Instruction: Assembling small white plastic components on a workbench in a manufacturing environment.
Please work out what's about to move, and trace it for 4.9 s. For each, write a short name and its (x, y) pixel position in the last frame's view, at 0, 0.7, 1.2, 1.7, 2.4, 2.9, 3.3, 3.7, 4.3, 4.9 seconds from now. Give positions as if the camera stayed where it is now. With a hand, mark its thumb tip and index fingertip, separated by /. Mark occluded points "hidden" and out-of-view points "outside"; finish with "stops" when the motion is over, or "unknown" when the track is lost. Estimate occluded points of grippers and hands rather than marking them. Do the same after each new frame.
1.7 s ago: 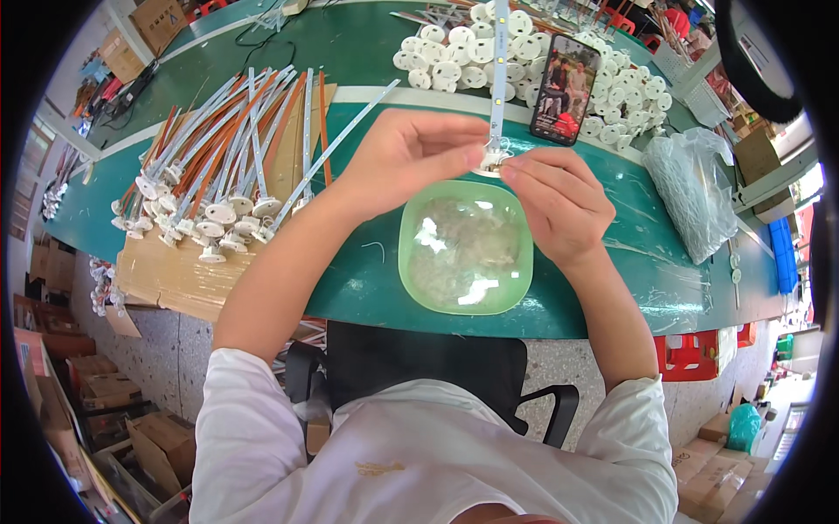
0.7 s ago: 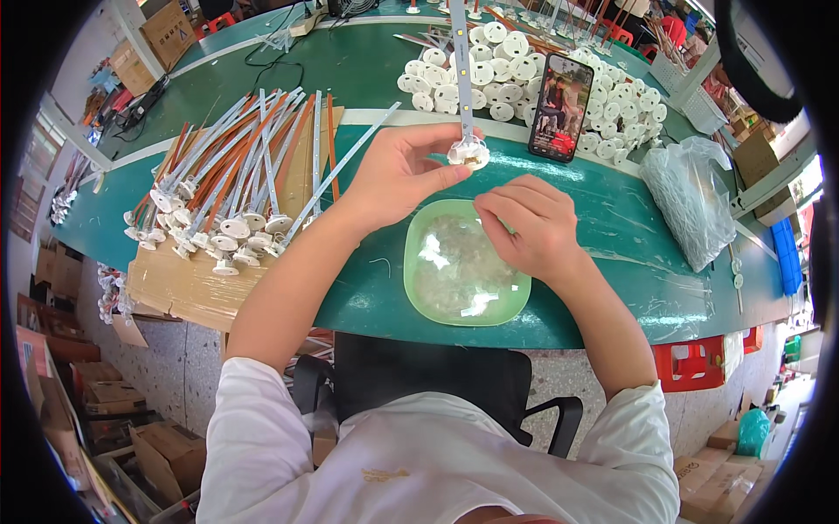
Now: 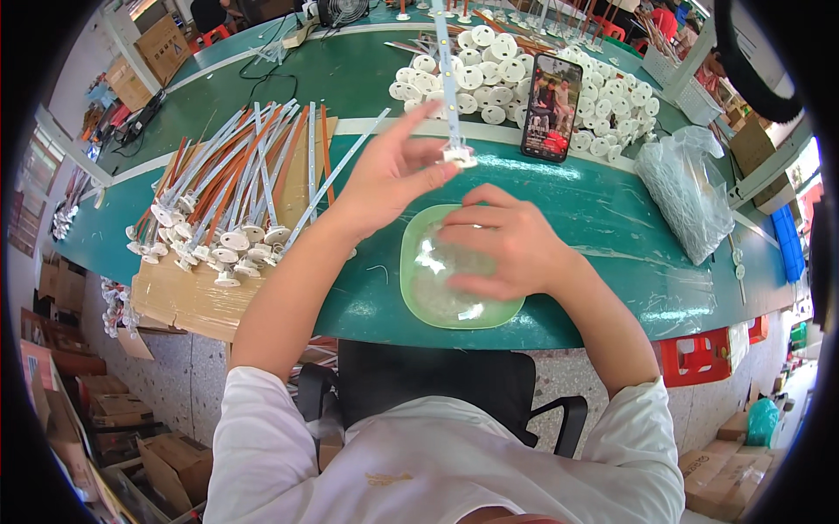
LED strip with round white base: (452, 118) (419, 119) (429, 132) (431, 133) (433, 132) (431, 132) (431, 133) (436, 132) (442, 149) (446, 151)
tiny clear plastic piece: hidden hidden hidden (449, 243) (449, 240) (458, 215) (464, 204) (475, 196) hidden hidden
left hand: (456, 172)/(456, 121) (460, 161)/(470, 148) (470, 182)/(480, 166) (469, 183)/(480, 165) (472, 185)/(482, 169) (471, 184)/(483, 170) (466, 180)/(475, 161) (467, 175)/(480, 156) (473, 196)/(490, 164) (464, 187)/(483, 162)
right hand: (463, 256)/(455, 233) (454, 260)/(456, 253) (463, 245)/(451, 238) (459, 240)/(464, 234) (459, 238)/(475, 229) (474, 221)/(485, 216) (475, 212)/(475, 201) (488, 201)/(489, 191) stops

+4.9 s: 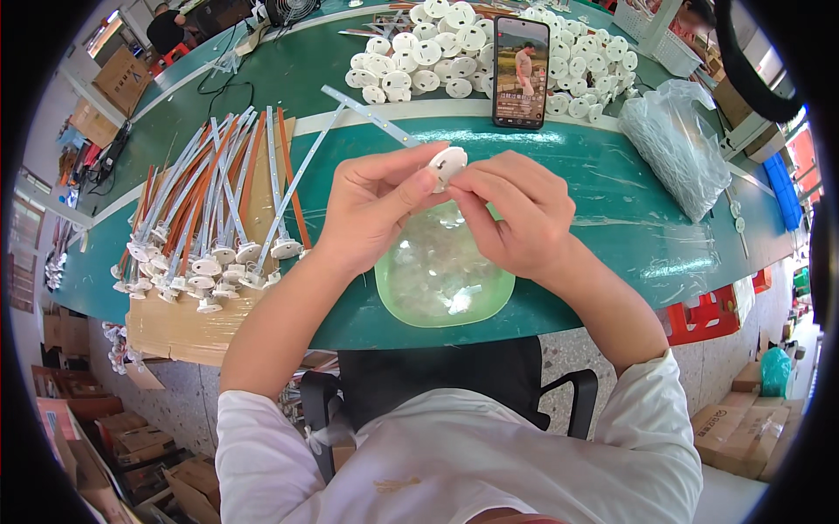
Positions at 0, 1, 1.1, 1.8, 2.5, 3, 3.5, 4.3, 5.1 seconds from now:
LED strip with round white base: (404, 138) (381, 93) (367, 68) hidden hidden hidden hidden hidden hidden
LED strip with round white base: hidden hidden hidden hidden hidden hidden hidden (382, 51) (488, 113)
LED strip with round white base: (291, 189) (291, 189) (291, 189) (291, 189) (314, 172) (276, 167) (278, 177) stops
left hand: (429, 174)/(448, 143) (407, 133)/(413, 105) (393, 111)/(398, 84) (247, 236)/(255, 220) (317, 203)/(321, 177) (289, 236)/(266, 203) (317, 194)/(307, 160) (393, 74)/(381, 58) (466, 165)/(462, 119)
right hand: (460, 184)/(462, 178) (457, 170)/(462, 161) (457, 166)/(463, 160) (443, 179)/(450, 178) (441, 182)/(449, 180) (440, 181)/(453, 181) (445, 182)/(457, 185) (443, 189)/(454, 191) (465, 168)/(473, 142)

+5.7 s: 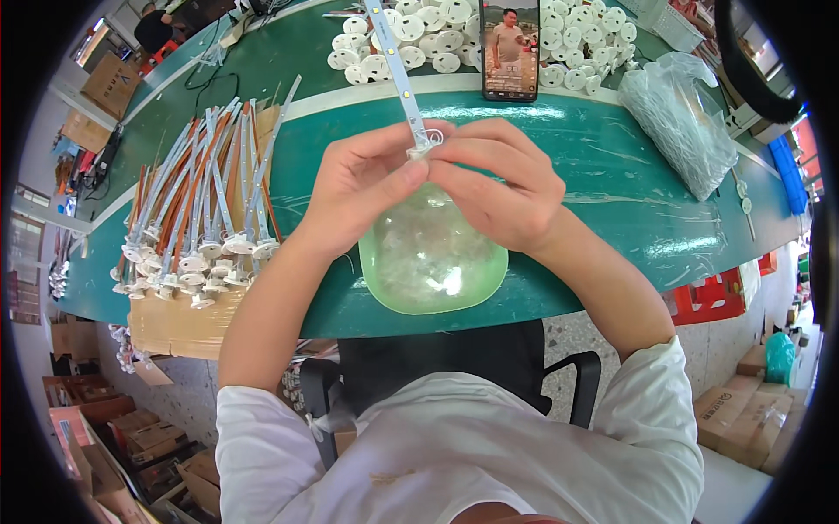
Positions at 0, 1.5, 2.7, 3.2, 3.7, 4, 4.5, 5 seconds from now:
LED strip with round white base: (410, 109) (412, 105) (372, 117) (364, 109) (367, 109) (364, 102) (348, 99) (347, 103)
tiny clear plastic piece: hidden hidden hidden hidden hidden (418, 233) (427, 154) (427, 156)
left hand: (424, 167)/(444, 125) (417, 144)/(425, 101) (417, 165)/(415, 142) (421, 154)/(412, 132) (422, 153)/(417, 133) (422, 151)/(416, 132) (417, 152)/(405, 123) (423, 157)/(410, 127)
right hand: (443, 174)/(438, 165) (444, 154)/(443, 141) (437, 244)/(427, 234) (432, 225)/(426, 217) (429, 240)/(422, 229) (431, 227)/(430, 220) (433, 159)/(430, 155) (440, 161)/(440, 143)

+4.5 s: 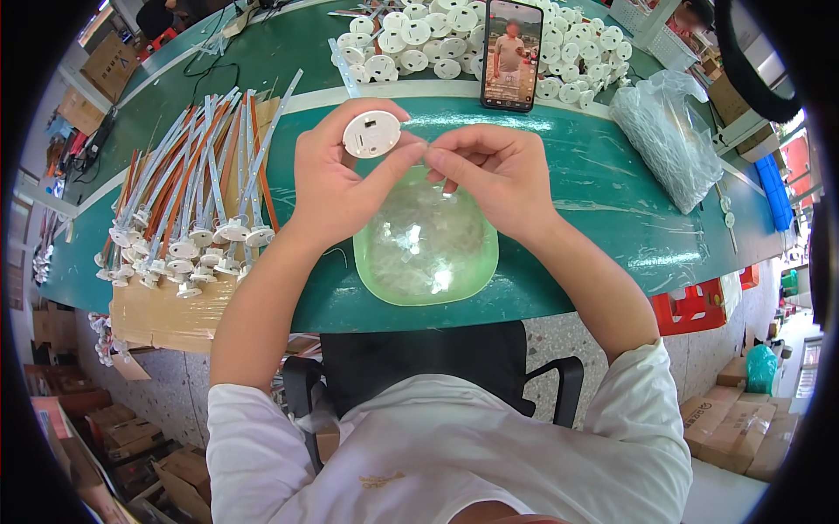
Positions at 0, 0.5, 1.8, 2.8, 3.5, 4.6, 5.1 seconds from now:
LED strip with round white base: (355, 93) (353, 98) (378, 116) (386, 122) (385, 131) (374, 102) (390, 98)
tiny clear plastic piece: (426, 153) (426, 154) (443, 149) hidden hidden hidden hidden
left hand: (418, 150)/(409, 121) (422, 155)/(412, 126) (437, 175)/(442, 99) (425, 152)/(450, 105) (436, 164)/(447, 110) (412, 137)/(422, 113) (415, 140)/(428, 119)
right hand: (432, 158)/(428, 154) (438, 161)/(440, 143) (461, 146)/(463, 138) (453, 161)/(457, 161) (452, 158)/(453, 151) (446, 163)/(428, 152) (444, 165)/(432, 157)

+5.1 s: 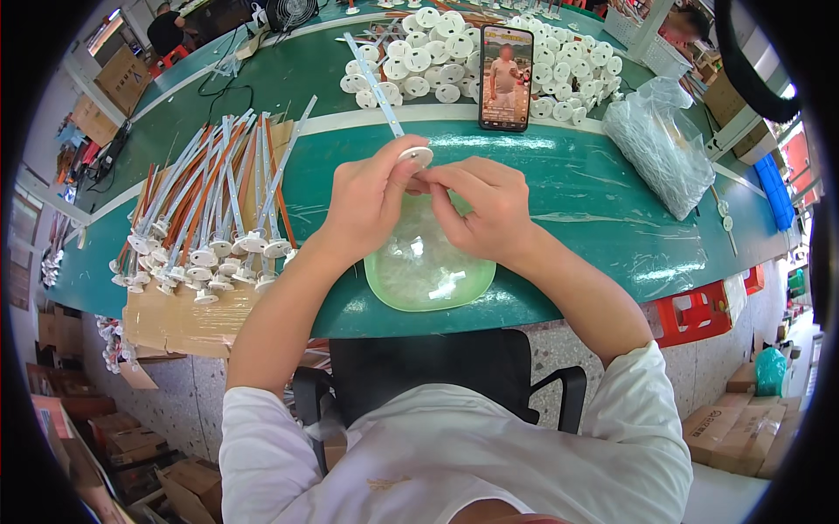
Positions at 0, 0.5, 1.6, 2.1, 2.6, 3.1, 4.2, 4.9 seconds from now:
LED strip with round white base: (395, 123) (236, 150) hidden hidden hidden hidden hidden hidden
LED strip with round white base: hidden hidden (361, 55) (378, 49) (426, 132) (414, 131) (400, 145) (360, 125)
left hand: (418, 161)/(429, 141) (241, 197)/(240, 200) (358, 59)/(359, 48) (370, 77)/(367, 67) (401, 172)/(412, 160) (406, 176)/(408, 170) (415, 198)/(449, 151) (407, 166)/(409, 136)
right hand: (444, 182)/(433, 175) (444, 171)/(435, 165) (438, 189)/(433, 177) (449, 161)/(449, 147) (437, 177)/(449, 164) (440, 176)/(444, 162) (431, 192)/(434, 175) (430, 220)/(427, 198)

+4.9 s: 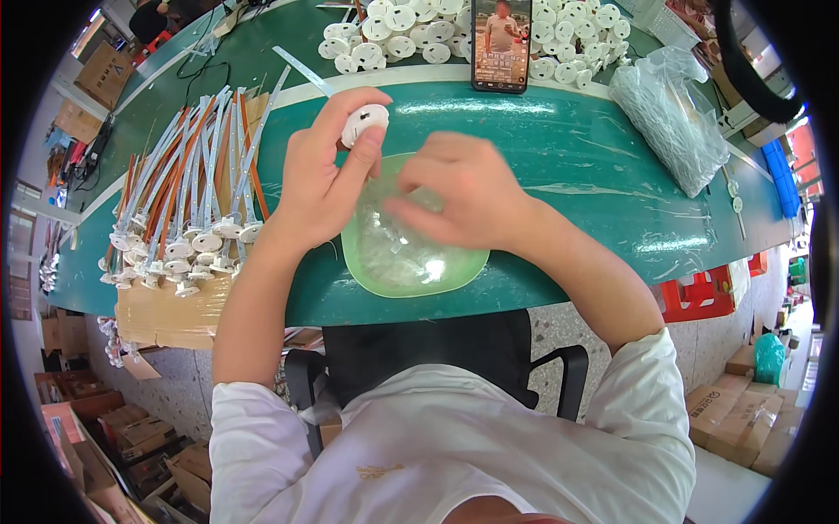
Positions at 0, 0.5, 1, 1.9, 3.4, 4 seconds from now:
LED strip with round white base: (329, 92) (337, 107) (332, 104) (316, 90) (310, 92) (313, 85)
left hand: (386, 135)/(387, 101) (394, 141)/(398, 115) (392, 136)/(394, 110) (394, 149)/(381, 105) stops
right hand: (416, 194)/(411, 169) (413, 244)/(410, 235) (413, 212)/(408, 207) (412, 154)/(408, 144) (422, 140)/(414, 130) (414, 144)/(407, 134)

